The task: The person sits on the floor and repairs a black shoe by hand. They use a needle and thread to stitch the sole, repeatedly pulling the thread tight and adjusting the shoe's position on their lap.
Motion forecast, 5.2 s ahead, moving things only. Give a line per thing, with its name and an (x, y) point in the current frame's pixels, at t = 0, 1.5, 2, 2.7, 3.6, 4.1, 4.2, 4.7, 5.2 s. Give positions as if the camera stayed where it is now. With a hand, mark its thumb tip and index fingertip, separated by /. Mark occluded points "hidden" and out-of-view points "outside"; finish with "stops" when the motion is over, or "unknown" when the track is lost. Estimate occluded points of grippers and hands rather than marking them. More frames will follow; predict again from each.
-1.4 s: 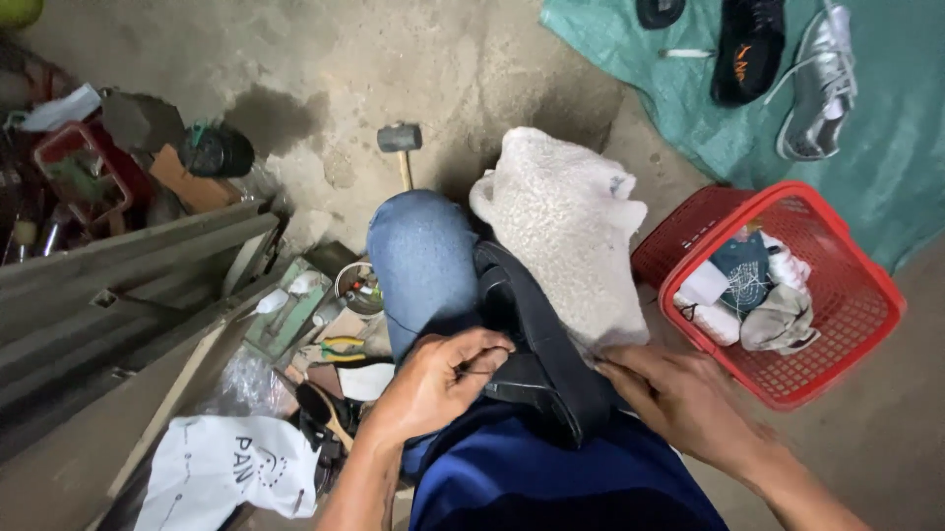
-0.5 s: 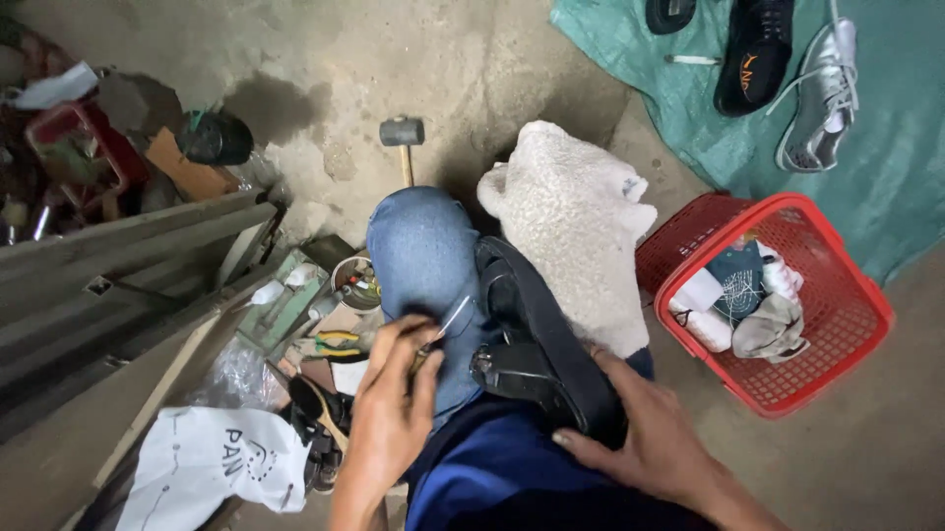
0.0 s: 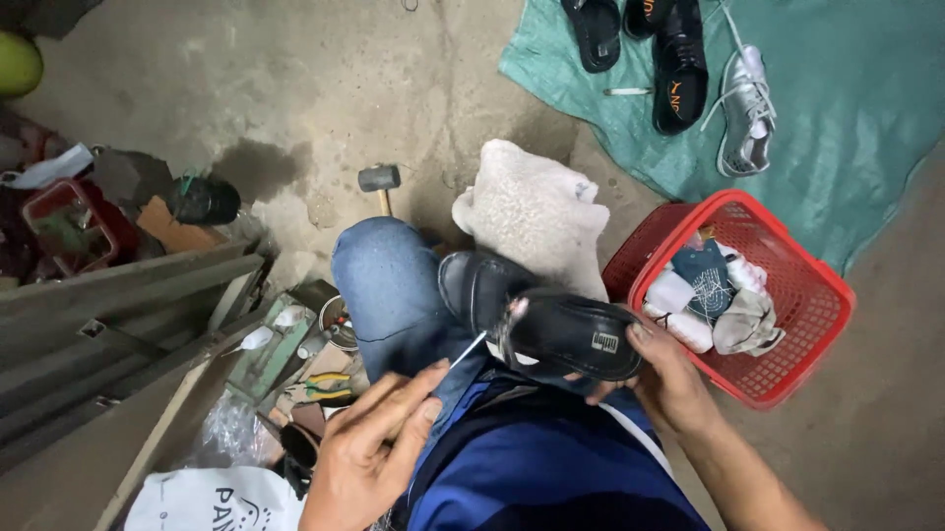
black sandal: (543, 319) (550, 321) (547, 321) (553, 314) (551, 318) (527, 344) (525, 344) stops
stitching awl: (458, 360) (542, 366) (527, 333) (538, 320) (537, 324) (477, 361) (474, 359) (484, 344) (477, 331)
left hand: (432, 407)/(445, 368) (502, 419)/(525, 374) (510, 380)/(524, 334) (525, 369)/(537, 323) (521, 368)/(535, 328) (448, 380)/(476, 348) (447, 370)/(477, 342) (471, 342)/(488, 337) (490, 331)/(475, 340)
right hand: (629, 326)/(575, 322) (650, 314)/(602, 316) (642, 334)/(589, 330) (660, 304)/(595, 311) (612, 352)/(597, 333) (525, 424)/(553, 327) (525, 423)/(549, 328) (539, 425)/(548, 333) (535, 423)/(551, 332)

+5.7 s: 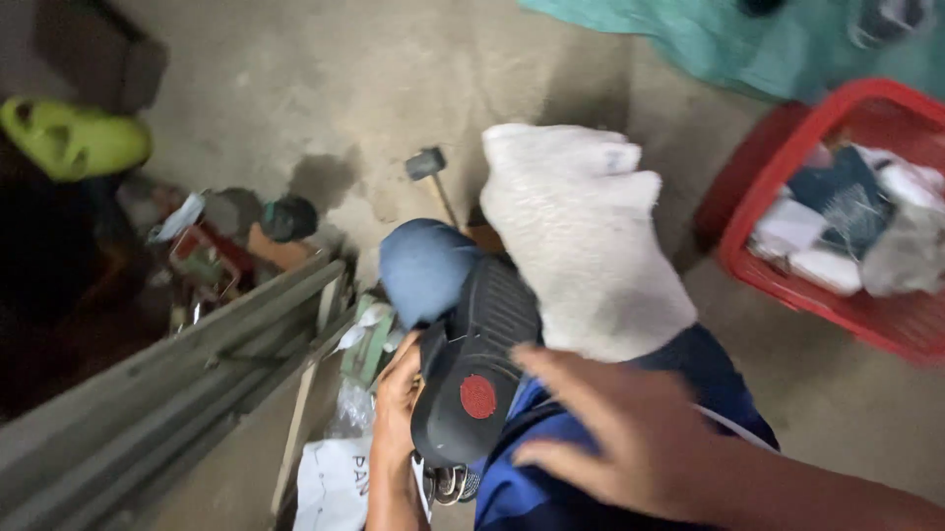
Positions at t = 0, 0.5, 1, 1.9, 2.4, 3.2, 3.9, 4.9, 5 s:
black sandal: (475, 364) (399, 429) (387, 440) (399, 466) (443, 438) (439, 403) (345, 429) (406, 375) (401, 372)
stitching awl: hidden hidden hidden hidden (477, 339) hidden hidden (438, 341) (436, 336)
black thread: hidden (640, 249) (595, 264) (612, 250) (542, 293) (543, 260) hidden hidden hidden
left hand: (444, 363)/(452, 350) (413, 403)/(422, 386) (398, 393)/(403, 417) (442, 369)/(438, 384) (468, 354)/(460, 358) (458, 337)/(459, 332) (452, 355)/(458, 344) (454, 352)/(440, 346) (453, 345)/(431, 349)
right hand: (522, 460)/(521, 352) (753, 212)/(748, 188) (543, 368)/(512, 326) (562, 332)/(566, 338) (560, 313)/(537, 290) (577, 286)/(546, 262) (526, 331)/(511, 318) (577, 288)/(544, 279) (573, 285)/(544, 280)

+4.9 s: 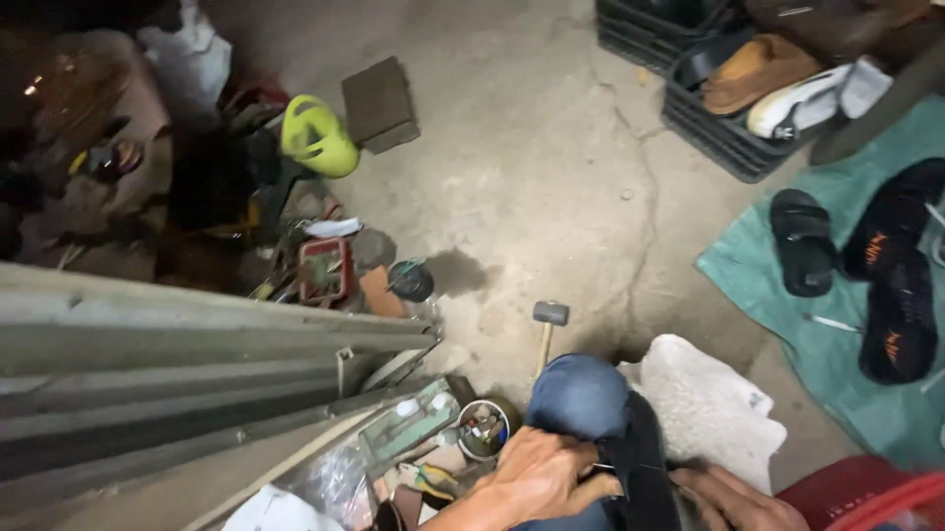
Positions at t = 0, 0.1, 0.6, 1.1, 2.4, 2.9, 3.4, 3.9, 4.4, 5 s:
black sandal: (644, 475) (648, 470) (625, 491) (625, 491) (684, 500) (681, 495) (686, 489) stops
stitching awl: (598, 466) (598, 461) (514, 470) (553, 487) (649, 477) (638, 468) (627, 453) (631, 461) (643, 457) (656, 493)
left hand: (624, 484)/(585, 472) (625, 478)/(574, 469) (532, 481)/(486, 490) (552, 498)/(536, 509) (643, 483)/(643, 490) (634, 481)/(618, 496) (646, 483)/(652, 487) (639, 478)/(644, 471) (652, 479)/(658, 474) (657, 507)/(662, 499)
right hand: (705, 501)/(674, 474) (704, 495)/(679, 475) outside/(670, 493) outside/(652, 520) outside outside outside outside outside outside

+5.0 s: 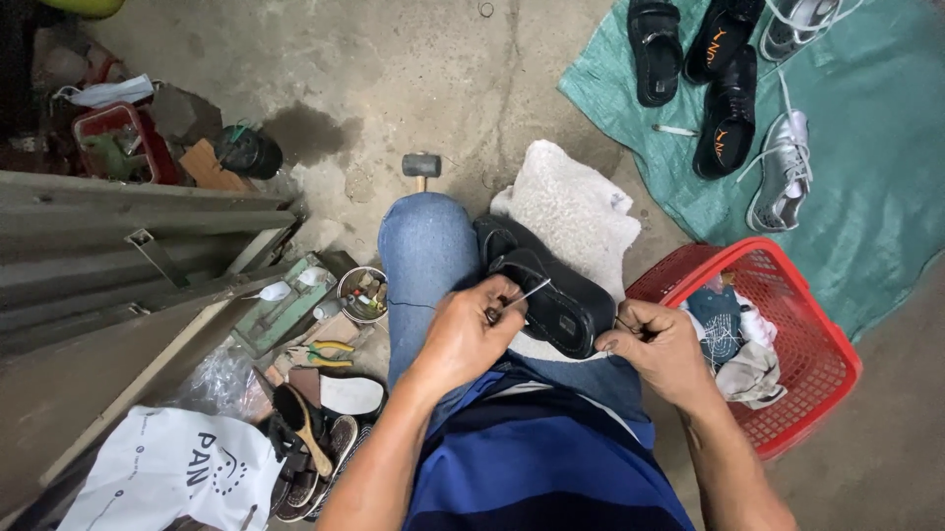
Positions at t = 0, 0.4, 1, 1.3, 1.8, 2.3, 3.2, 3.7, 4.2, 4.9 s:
black sandal: (546, 286) (548, 287) (546, 287) (536, 288) (496, 292) stops
stitching awl: (517, 299) (518, 279) (516, 270) (476, 281) (408, 299) (338, 318) (415, 257) (401, 281) (429, 243) (450, 227)
white wax stick: (675, 130) (675, 130) (675, 130) (675, 130) (675, 130) (675, 130) (675, 130) (675, 130) (671, 131) (667, 156)
black thread: (623, 324) (623, 324) (627, 325) (610, 326) (572, 292) (561, 287) (586, 288) stops
left hand: (517, 311)/(523, 304) (510, 287)/(504, 294) (521, 286)/(521, 294) (431, 356)/(439, 360) (419, 377)/(424, 392) (359, 329)/(366, 337) (422, 275)/(440, 282) (404, 289)/(423, 302) (439, 243)/(451, 266) (453, 235)/(469, 255)
right hand: (594, 333)/(632, 349) (592, 336)/(635, 350) (594, 334)/(634, 350) (574, 345)/(635, 354) (730, 315)/(740, 370) (694, 317)/(702, 310) (648, 192)/(655, 183) (663, 148)/(662, 130) (655, 158)/(663, 135) (651, 174)/(659, 164)

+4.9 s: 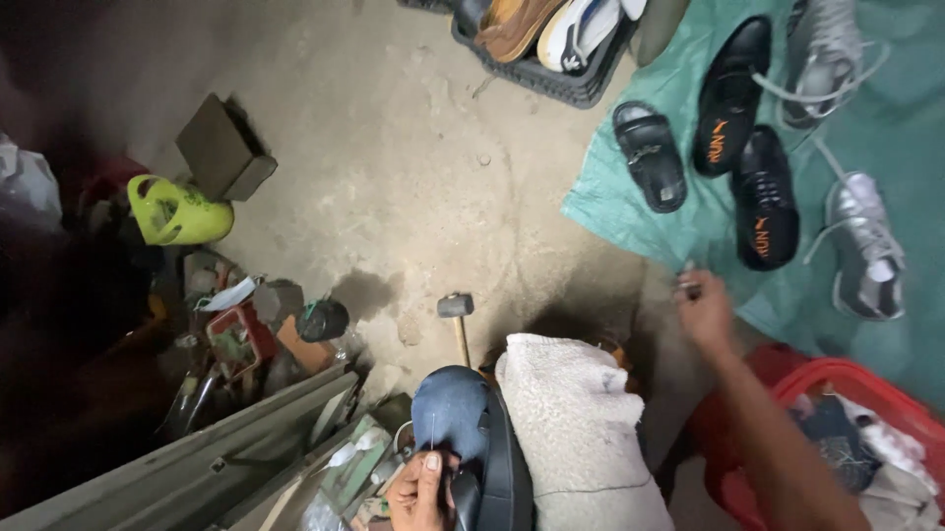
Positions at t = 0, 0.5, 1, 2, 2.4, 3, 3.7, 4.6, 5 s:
black sandal: (496, 465) (496, 465) (496, 465) (496, 465) (496, 465) (496, 465) (496, 465) (496, 465) (539, 468)
stitching awl: (433, 445) (434, 448) (439, 474) (427, 494) (445, 489) (473, 507) (422, 478) (416, 514) (417, 524)
white wax stick: (690, 271) (582, 353) (467, 441) (510, 435) (496, 448) (552, 448) (717, 252) stops
left hand: (432, 458)/(457, 467) (421, 458)/(447, 447) (435, 513)/(435, 478) outside/(423, 502) outside/(435, 505) outside/(454, 514) (408, 508)/(416, 489) outside/(415, 526) outside/(419, 528)
right hand: (678, 290)/(685, 276) (605, 381)/(581, 353) (468, 485)/(461, 480) (495, 487)/(494, 484) (497, 504)/(495, 498) (558, 501)/(555, 496) (627, 357)/(648, 340) outside outside/(541, 492)

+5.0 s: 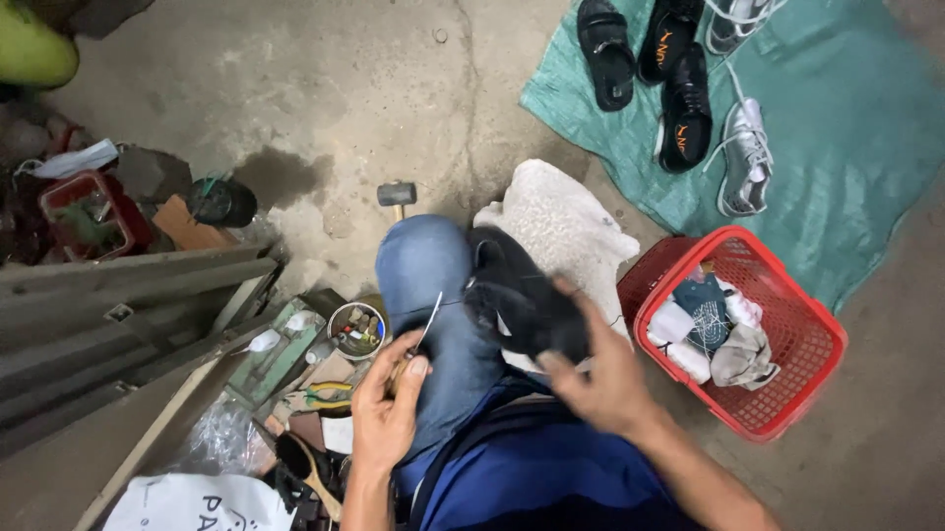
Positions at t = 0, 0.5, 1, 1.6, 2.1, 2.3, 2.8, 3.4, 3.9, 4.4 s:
black sandal: (524, 298) (564, 291) (563, 290) (563, 291) (562, 292) (563, 291) (547, 315) (525, 326) (511, 329) (502, 325)
stitching awl: (424, 330) (490, 317) (572, 301) (578, 292) (576, 294) (575, 295) (542, 309) (506, 325) (511, 318) (502, 313)
left hand: (421, 364)/(423, 337) (521, 394)/(536, 361) (564, 352)/(587, 309) (575, 350)/(593, 301) (574, 348)/(590, 300) (574, 349)/(588, 301) (509, 359)/(532, 322) (467, 346)/(500, 319) (494, 313)/(504, 314) (498, 305)/(489, 314)
right hand: (546, 359)/(559, 283) (662, 313)/(617, 288) (669, 311)/(617, 303) (672, 310)/(620, 301) (670, 310)/(620, 297) (669, 310)/(620, 298) (586, 378)/(610, 311) (542, 390)/(569, 319) (532, 394)/(560, 315) (530, 393)/(553, 315)

